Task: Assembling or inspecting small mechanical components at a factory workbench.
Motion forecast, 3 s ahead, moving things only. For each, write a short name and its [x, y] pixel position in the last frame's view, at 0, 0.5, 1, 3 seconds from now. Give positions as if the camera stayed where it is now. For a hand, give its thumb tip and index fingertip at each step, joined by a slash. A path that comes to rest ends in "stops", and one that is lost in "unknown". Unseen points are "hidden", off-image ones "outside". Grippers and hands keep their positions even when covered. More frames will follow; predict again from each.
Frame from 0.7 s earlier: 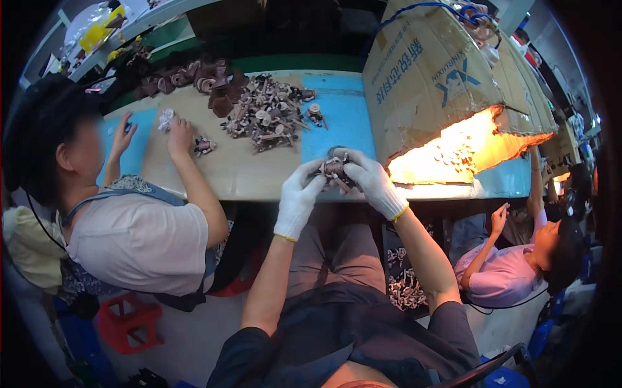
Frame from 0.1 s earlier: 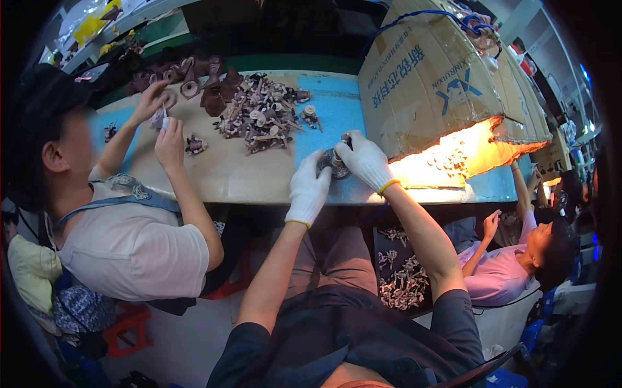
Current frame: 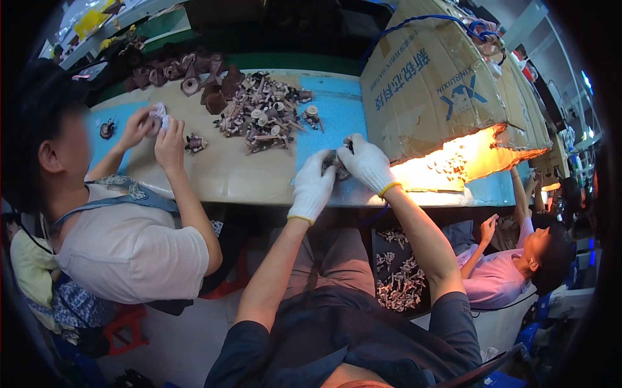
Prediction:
left hand: [329, 166]/[322, 151] [331, 165]/[332, 154] [340, 141]/[336, 134] [326, 178]/[340, 182]
right hand: [341, 148]/[352, 140] [344, 145]/[353, 144] [341, 157]/[347, 150] [348, 179]/[349, 167]

